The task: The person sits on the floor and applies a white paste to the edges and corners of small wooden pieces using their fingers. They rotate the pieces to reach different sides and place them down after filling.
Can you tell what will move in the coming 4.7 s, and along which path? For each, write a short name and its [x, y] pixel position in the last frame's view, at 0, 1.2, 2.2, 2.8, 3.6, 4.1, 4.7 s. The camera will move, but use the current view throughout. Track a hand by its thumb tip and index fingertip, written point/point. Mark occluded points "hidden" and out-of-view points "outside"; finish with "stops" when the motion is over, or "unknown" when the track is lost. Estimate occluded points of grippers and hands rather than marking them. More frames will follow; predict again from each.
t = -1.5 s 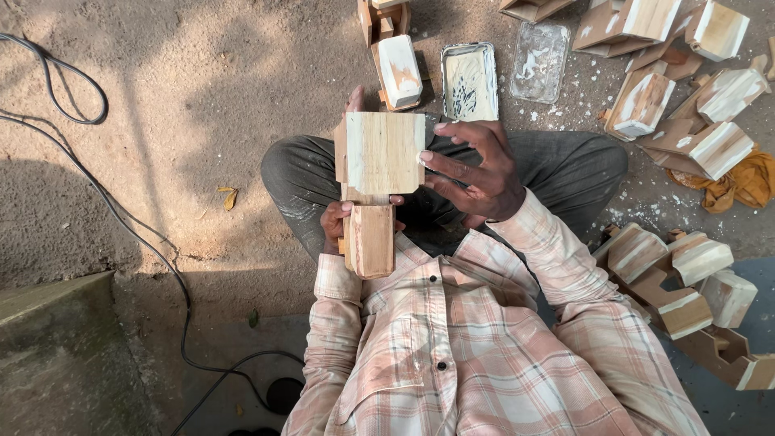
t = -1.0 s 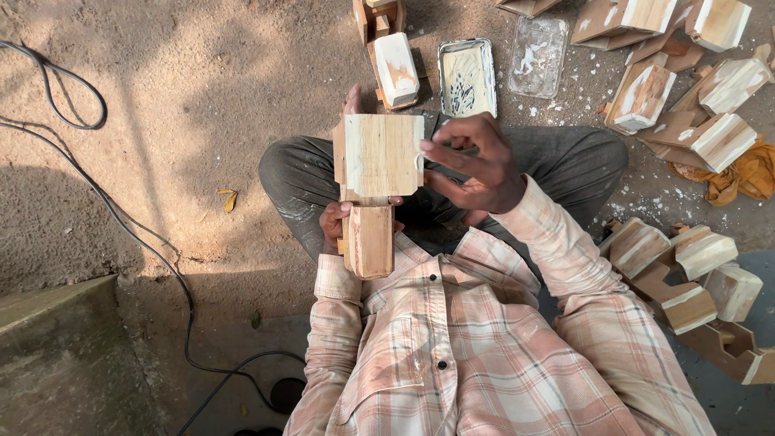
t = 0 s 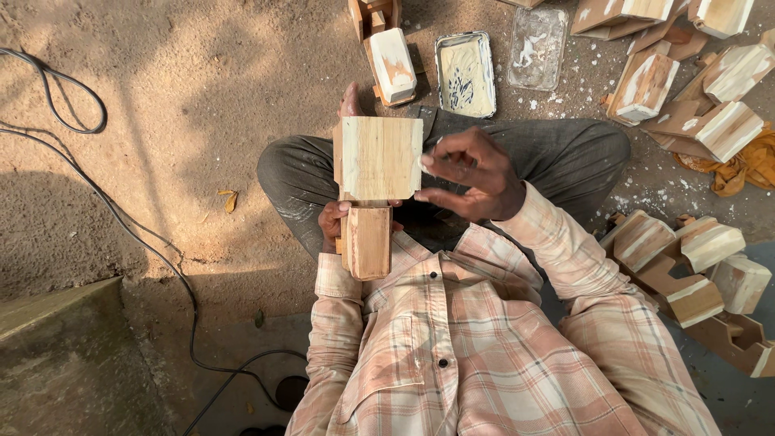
wooden toy truck body: [377, 191] [373, 189] [384, 185] [400, 215] [408, 240] [416, 256] [424, 270]
left hand: [342, 208]/[383, 180] [342, 206]/[386, 185] [352, 205]/[390, 176] [367, 226]/[379, 200] [377, 253]/[392, 221] [388, 269]/[410, 236] [389, 262]/[394, 219]
right hand: [418, 200]/[419, 164] [418, 224]/[410, 211] [431, 199]/[478, 113] [485, 210]/[517, 156] [484, 329]/[473, 241] [503, 321]/[484, 241] [496, 313]/[553, 240]

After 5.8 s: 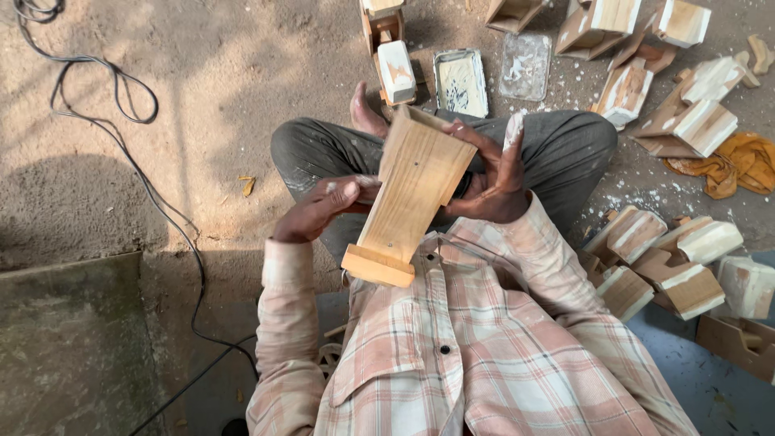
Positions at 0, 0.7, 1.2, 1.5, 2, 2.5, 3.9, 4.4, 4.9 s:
wooden toy truck body: [407, 196] [387, 191] [336, 173] [348, 179] [357, 187] [358, 184] [370, 173] stops
left hand: [347, 184]/[375, 180] [351, 212]/[398, 196] [321, 188]/[356, 169] [326, 199]/[362, 181] [330, 206]/[363, 187] [332, 200]/[365, 182] [339, 182]/[371, 164] stops
right hand: [435, 201]/[518, 123] [418, 187]/[478, 91] [478, 104]/[483, 75] [477, 87]/[467, 64] [474, 81]/[463, 54] [473, 84]/[458, 67] [426, 103]/[392, 101] [422, 96]/[388, 88] [428, 101]/[388, 88]

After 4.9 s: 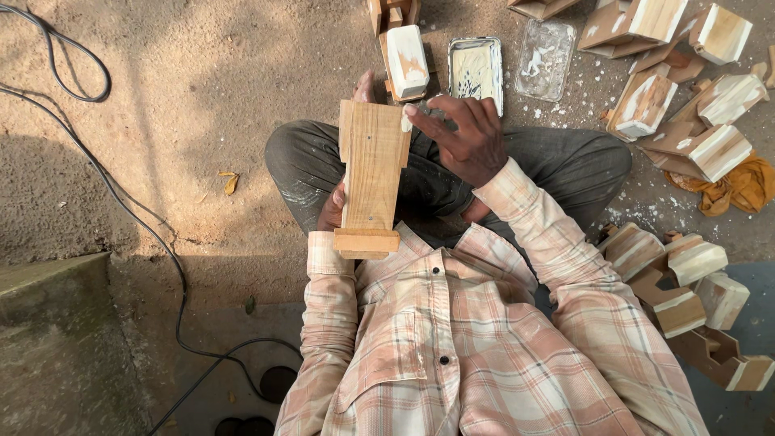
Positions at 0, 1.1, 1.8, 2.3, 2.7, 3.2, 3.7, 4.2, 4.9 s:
left hand: [335, 195]/[369, 163] [337, 195]/[370, 166] [338, 193]/[371, 165] [340, 194]/[374, 163] [339, 193]/[375, 159] [329, 194]/[370, 163] [324, 194]/[375, 176] [332, 190]/[377, 169] [330, 178]/[374, 176]
right hand: [450, 118]/[410, 108] [433, 145]/[404, 133] [414, 163]/[413, 137] [408, 185]/[402, 153] [413, 179]/[403, 155] [434, 169]/[433, 145] [486, 93]/[473, 69] [475, 91]/[452, 67] [475, 106]/[476, 70]

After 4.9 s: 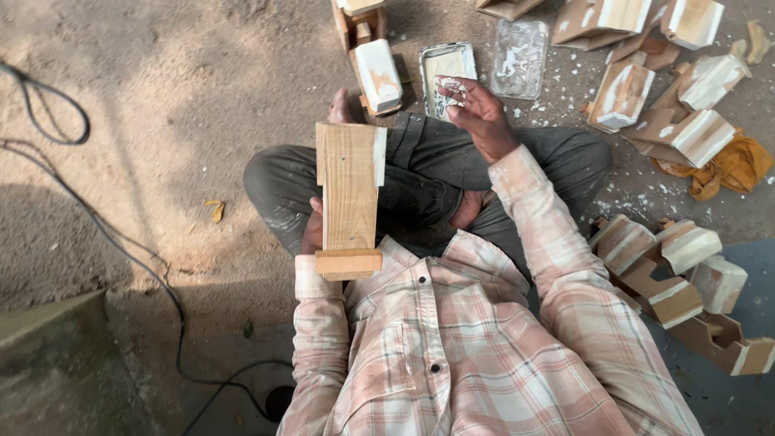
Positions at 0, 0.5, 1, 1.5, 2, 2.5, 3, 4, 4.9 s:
wooden toy truck body: [349, 200] [364, 229] [392, 268] [383, 241] [373, 176] [374, 188] [391, 200] stops
left hand: [314, 198]/[359, 191] [332, 220]/[342, 224] [351, 219]/[377, 242] [325, 209]/[366, 205] [334, 203]/[374, 164] [333, 204]/[379, 183] [351, 210]/[392, 198] [352, 214]/[389, 201] [351, 216]/[387, 202]
right hand: [450, 115]/[447, 79] [430, 185]/[426, 97] [420, 222]/[386, 159] [433, 196]/[439, 120] [449, 194]/[511, 150] [447, 287]/[459, 206] [447, 303]/[434, 249] [448, 309]/[439, 243] [448, 308]/[437, 262]

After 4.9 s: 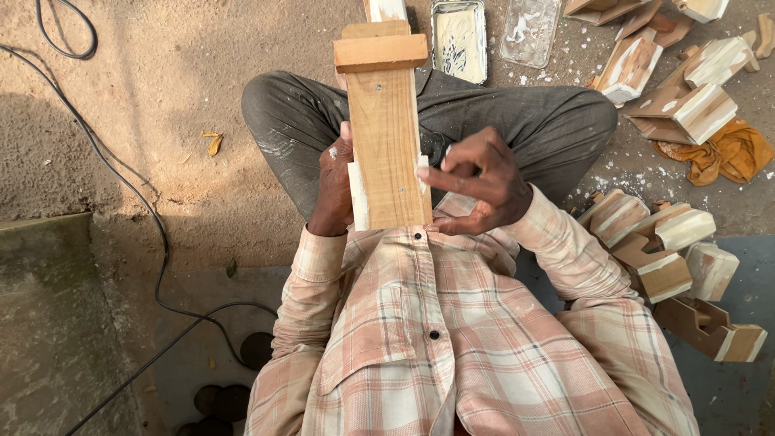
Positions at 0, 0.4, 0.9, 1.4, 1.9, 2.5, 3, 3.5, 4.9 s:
wooden toy truck body: [385, 128] [361, 129] [333, 141] [335, 142] [338, 135] [368, 128] stops
left hand: [344, 130]/[382, 130] [331, 136]/[361, 132] [318, 156]/[334, 149] [315, 146]/[336, 139] [323, 142]/[343, 145] [335, 133]/[363, 127] [335, 137]/[368, 131] stops
right hand: [432, 230]/[425, 177] [457, 176]/[458, 141] [477, 69]/[462, 42] [465, 63]/[440, 29] [457, 58]/[446, 32] [446, 133]/[426, 136] [444, 158]/[412, 181] [435, 164]/[415, 176] [435, 203]/[414, 184]

